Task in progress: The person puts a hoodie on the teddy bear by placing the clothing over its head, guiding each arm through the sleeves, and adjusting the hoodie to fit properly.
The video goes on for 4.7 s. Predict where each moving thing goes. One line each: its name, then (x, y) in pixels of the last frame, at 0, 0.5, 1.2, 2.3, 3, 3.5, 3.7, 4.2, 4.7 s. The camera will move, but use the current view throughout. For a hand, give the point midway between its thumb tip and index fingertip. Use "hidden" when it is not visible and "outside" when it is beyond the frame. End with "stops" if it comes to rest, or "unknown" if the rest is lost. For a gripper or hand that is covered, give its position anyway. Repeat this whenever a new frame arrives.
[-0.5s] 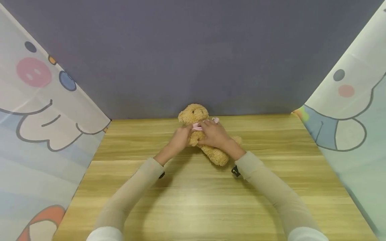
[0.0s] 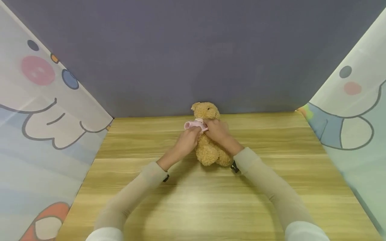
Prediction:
tan teddy bear: (208, 135) (206, 135) (207, 137) (204, 139) (202, 142) (200, 143) (198, 142) stops
small pink hoodie: (199, 125) (198, 125) (197, 128) (198, 134) (196, 136) stops
left hand: (198, 133) (193, 133) (202, 140) (183, 131) (181, 130) (177, 135) (176, 137) (175, 136) (176, 131)
right hand: (204, 127) (203, 127) (202, 130) (204, 139) (199, 145) (201, 144) (200, 147) (199, 144) (207, 144)

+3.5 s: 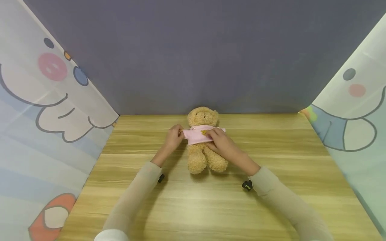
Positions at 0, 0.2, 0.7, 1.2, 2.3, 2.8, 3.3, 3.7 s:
tan teddy bear: (203, 141) (202, 140) (198, 140) (200, 139) (191, 139) stops
small pink hoodie: (200, 135) (199, 135) (197, 135) (200, 135) (190, 131) (188, 131) stops
left hand: (182, 133) (181, 134) (179, 134) (181, 129) (199, 135) (196, 139) (200, 141) (200, 145)
right hand: (205, 142) (203, 144) (202, 142) (210, 142) (206, 129) (205, 132) (209, 131) (207, 125)

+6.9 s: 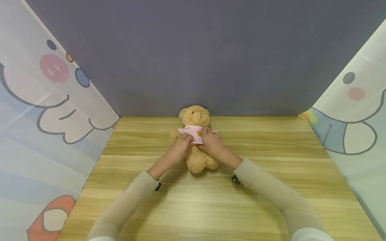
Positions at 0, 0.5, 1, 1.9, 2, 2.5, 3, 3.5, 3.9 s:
small pink hoodie: (195, 135) (195, 132) (193, 125) (193, 128) (193, 128) (193, 128) (191, 129) (194, 129) hidden
left hand: (192, 144) (184, 141) (183, 137) (178, 127) (180, 127) (180, 125) (178, 123) (186, 127) unknown
right hand: (200, 139) (202, 137) (194, 135) (194, 136) (193, 136) (192, 137) (188, 140) (191, 142) unknown

